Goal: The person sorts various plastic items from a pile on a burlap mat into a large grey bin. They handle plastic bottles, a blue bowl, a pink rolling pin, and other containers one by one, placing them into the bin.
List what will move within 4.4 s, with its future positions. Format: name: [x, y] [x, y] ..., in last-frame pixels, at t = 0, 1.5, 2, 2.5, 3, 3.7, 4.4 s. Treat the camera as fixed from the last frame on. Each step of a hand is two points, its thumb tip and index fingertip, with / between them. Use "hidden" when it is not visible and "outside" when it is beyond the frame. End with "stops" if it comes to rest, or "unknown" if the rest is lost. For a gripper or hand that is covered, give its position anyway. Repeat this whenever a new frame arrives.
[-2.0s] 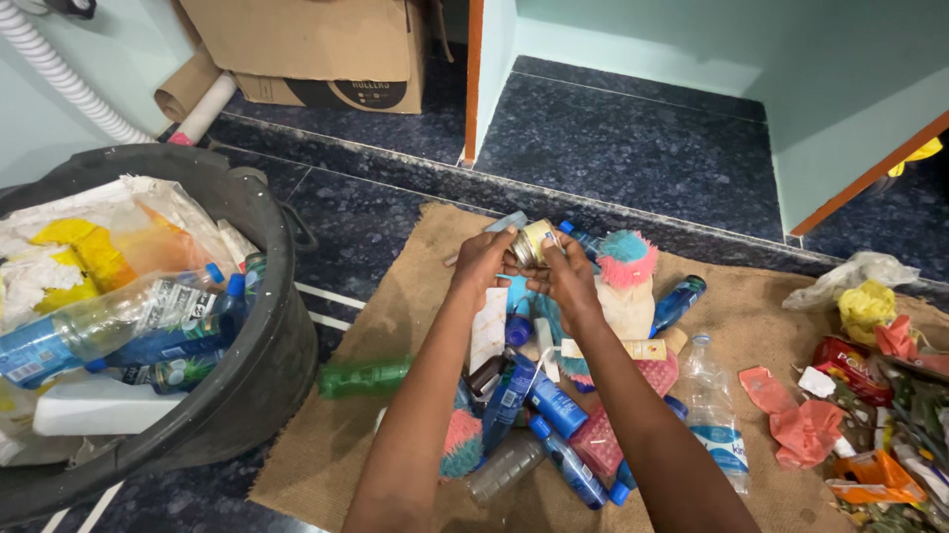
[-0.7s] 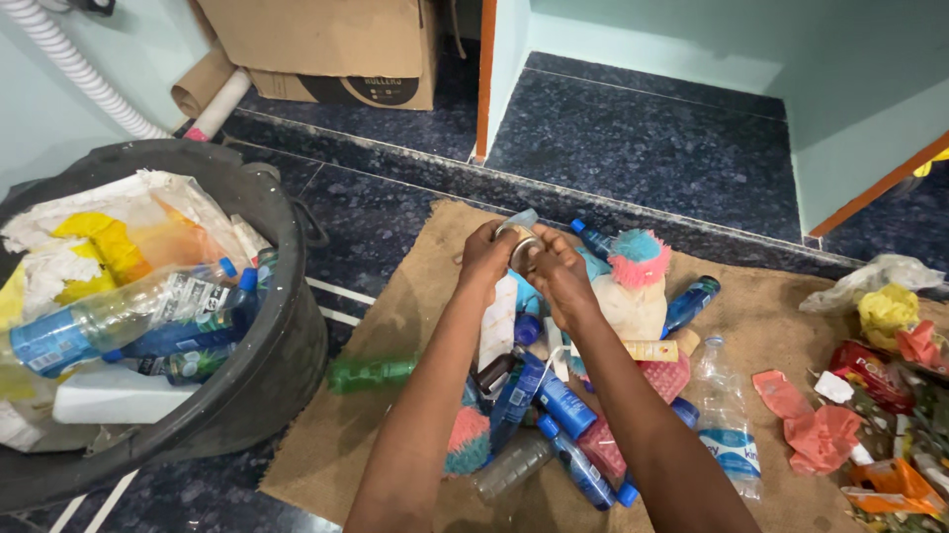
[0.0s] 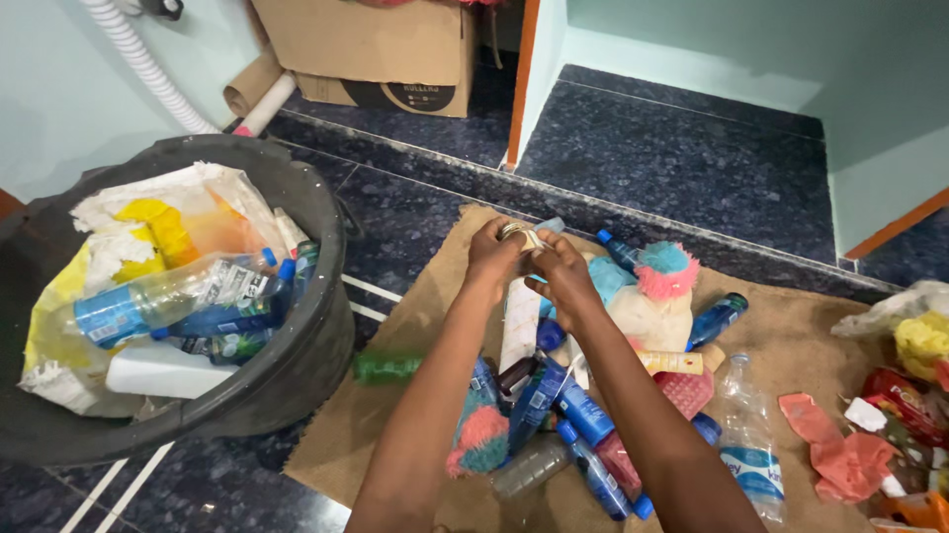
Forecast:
small glass jar with cream label: [520, 240] [350, 220] [290, 245] [292, 280] [287, 281] stops
left hand: [523, 237]/[523, 227] [315, 205]/[310, 188] [236, 227]/[252, 228] [203, 247]/[215, 251] [228, 227]/[233, 218] [288, 186]/[292, 176] [396, 195]/[402, 189]
right hand: [536, 254]/[535, 235] [335, 247]/[325, 220] [254, 279]/[264, 245] [248, 291]/[248, 252] [267, 284]/[266, 250] [313, 265]/[301, 245] [403, 263]/[391, 244]

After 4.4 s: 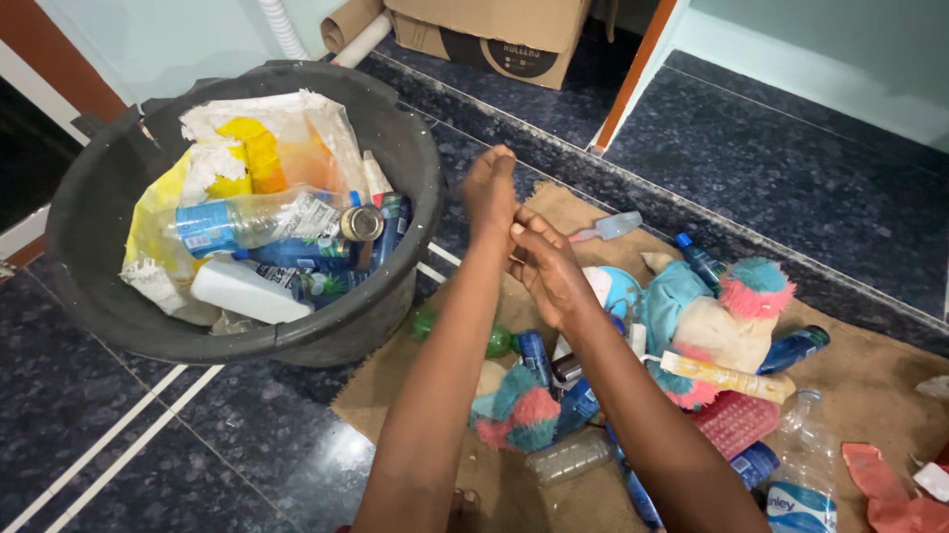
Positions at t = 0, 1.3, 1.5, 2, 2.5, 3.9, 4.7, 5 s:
green plastic bottle: [486, 339] [486, 339] [486, 339] [486, 339] [477, 327] [522, 309] [530, 309] [535, 301]
left hand: [507, 158]/[511, 152] [491, 265]/[483, 267] [480, 275]/[468, 273] [460, 287]/[447, 286] [466, 303]/[439, 296] [515, 323]/[503, 307] [529, 298]/[510, 306] [526, 289]/[511, 295]
right hand: [516, 229]/[502, 206] [505, 292]/[501, 278] [505, 298]/[504, 285] [504, 316]/[500, 310] [501, 340]/[501, 340] [516, 334]/[520, 317] [520, 327]/[529, 308] [524, 319]/[535, 302]

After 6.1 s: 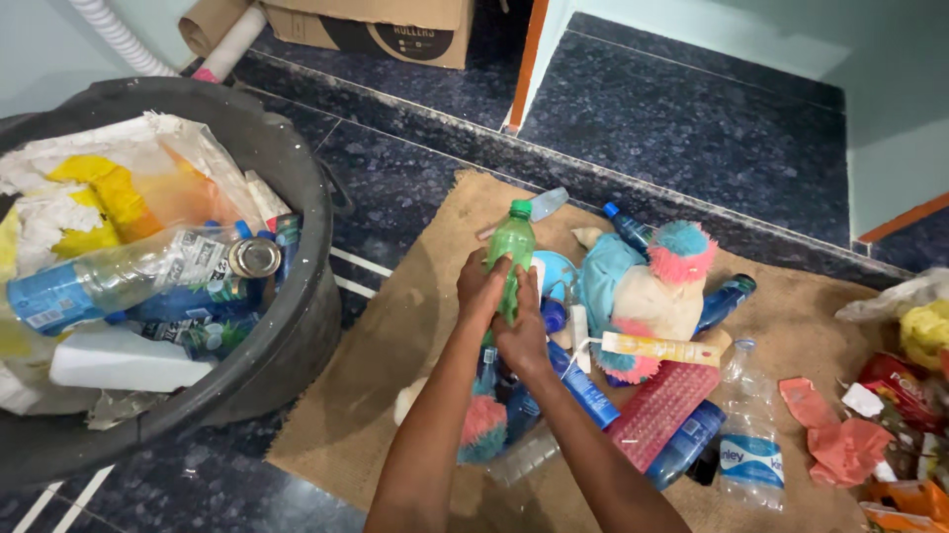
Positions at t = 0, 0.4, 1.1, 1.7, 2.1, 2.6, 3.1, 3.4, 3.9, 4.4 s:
green plastic bottle: [510, 259] [525, 255] [540, 247] [538, 240] [531, 227] [503, 216] [462, 200] [429, 187] [357, 156] [283, 188]
left hand: [508, 257]/[493, 250] [526, 254]/[510, 245] [540, 247]/[525, 236] [535, 235]/[522, 228] [522, 225]/[512, 217] [491, 212]/[480, 206] [440, 189]/[436, 179] [394, 176]/[399, 169] [309, 141]/[307, 130] [223, 165]/[226, 159]
right hand: [499, 315]/[523, 266] [515, 317]/[541, 264] [529, 309]/[559, 257] [530, 305]/[558, 250] [517, 297]/[546, 240] [487, 289]/[519, 227] [447, 284]/[473, 214] [416, 284]/[446, 204] [342, 277]/[363, 185] [267, 290]/[281, 202]

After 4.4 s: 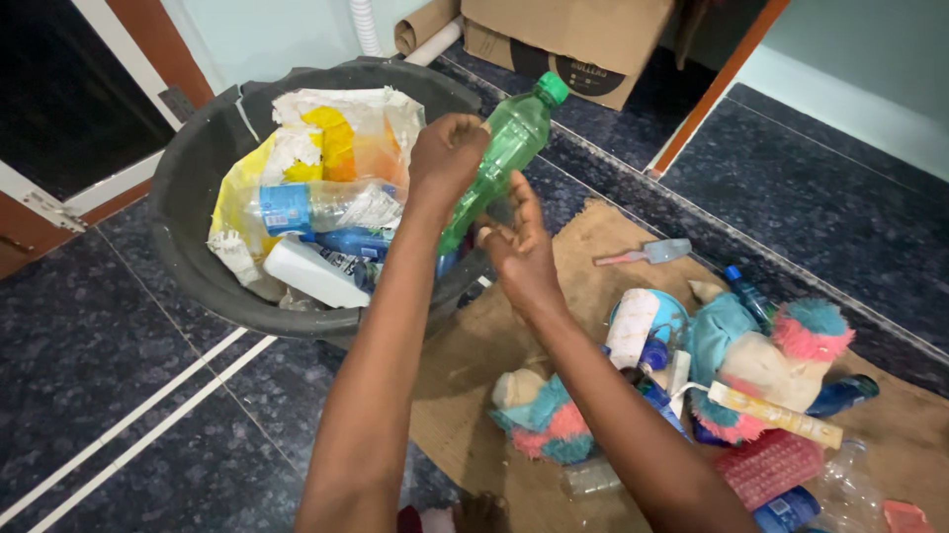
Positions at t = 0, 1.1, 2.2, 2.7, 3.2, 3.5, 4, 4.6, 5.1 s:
green plastic bottle: [500, 161] [430, 215] hidden [445, 202] stops
left hand: [488, 129]/[484, 126] [406, 147]/[411, 147] [483, 128]/[489, 126] [567, 144]/[572, 142] [670, 190]/[674, 188] [734, 224]/[735, 222] [766, 264]/[756, 255] [730, 288]/[727, 289] [698, 300]/[685, 294]
right hand: [485, 235]/[515, 171] [438, 240]/[434, 199] [472, 228]/[477, 167] [545, 226]/[555, 163] [651, 239]/[665, 187] [711, 259]/[722, 219] [744, 291]/[753, 258] [715, 311]/[720, 281] [680, 318]/[683, 298]

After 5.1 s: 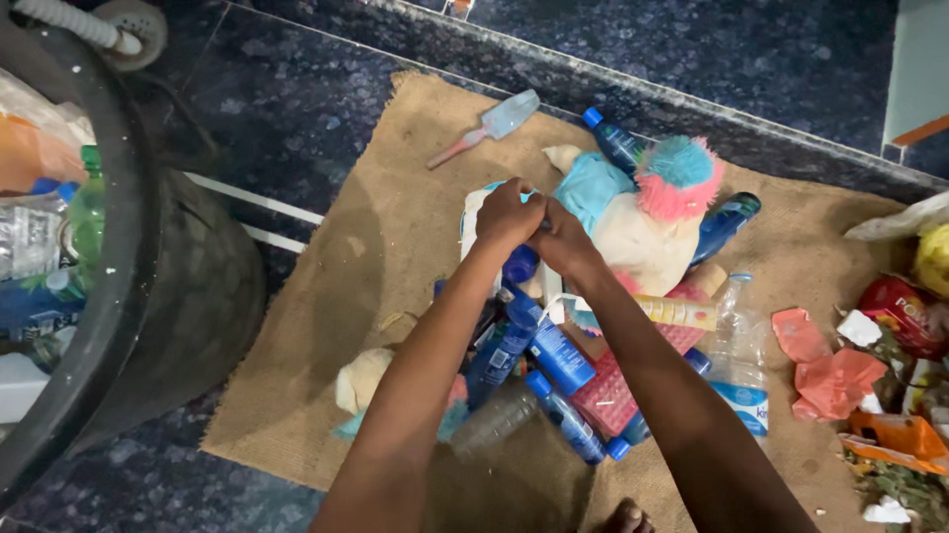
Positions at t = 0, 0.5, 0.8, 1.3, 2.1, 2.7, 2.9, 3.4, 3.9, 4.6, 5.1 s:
light blue plastic bowl: [504, 200] [504, 200] [504, 200] [511, 206] [506, 216] [505, 222] [507, 226] [518, 222] [538, 200] [557, 188] [565, 204]
small blue jar with pink lid: [520, 265] [520, 265] [520, 265] [520, 265] [520, 265] [520, 265] [520, 265] [497, 241] [515, 229] [522, 197] [518, 197]
left hand: [540, 198]/[529, 190] [510, 204]/[498, 189] [504, 205]/[489, 183] [490, 211]/[484, 199] [493, 228]/[474, 197] [480, 226]/[474, 204] [477, 230]/[468, 208] [486, 234]/[472, 218] [512, 237]/[497, 222] [534, 216]/[506, 174] [540, 213]/[512, 190]
right hand: [521, 235]/[521, 205] [501, 237]/[500, 207] [488, 244]/[494, 213] [515, 239]/[516, 214] [536, 237]/[537, 211] [535, 232]/[535, 215] [542, 228]/[537, 203] [554, 217]/[552, 192] [583, 206]/[580, 181] [596, 214]/[597, 184] [607, 233]/[622, 182]

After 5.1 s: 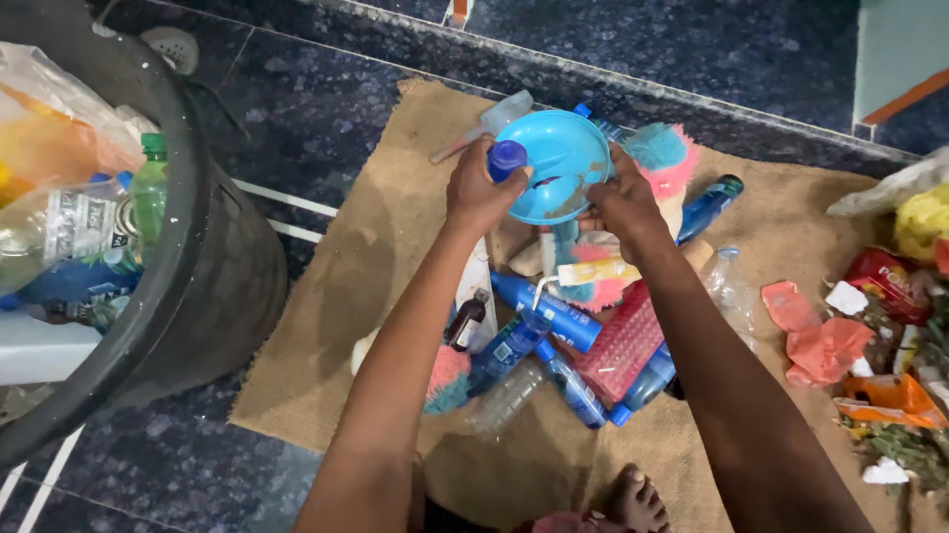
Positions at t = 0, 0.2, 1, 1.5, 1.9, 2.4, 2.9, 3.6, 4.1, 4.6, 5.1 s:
light blue plastic bowl: [553, 167] [557, 178] [527, 195] [523, 211] [523, 205] [508, 200] [522, 191] [524, 267] [526, 255] stops
small blue jar with pink lid: [507, 158] [512, 171] [457, 199] [458, 204] [451, 182] [435, 163] [449, 152] [474, 156] [511, 165] [506, 162] [450, 159]
left hand: [528, 172]/[502, 153] [534, 185]/[505, 163] [482, 169]/[471, 156] [480, 178]/[462, 187] [477, 164]/[454, 155] [451, 147]/[428, 136] [450, 139]/[433, 129] [475, 153]/[465, 135] [509, 167]/[496, 125] [514, 162]/[503, 122] [468, 154]/[451, 111]
right hand: [591, 189]/[604, 143] [597, 193]/[613, 152] [580, 223]/[574, 155] [562, 224]/[573, 170] [559, 225]/[569, 187] [550, 228]/[564, 208] [555, 221]/[576, 206] [550, 260]/[547, 242] [531, 188]/[552, 132] [529, 183]/[537, 117] [487, 175]/[493, 109]

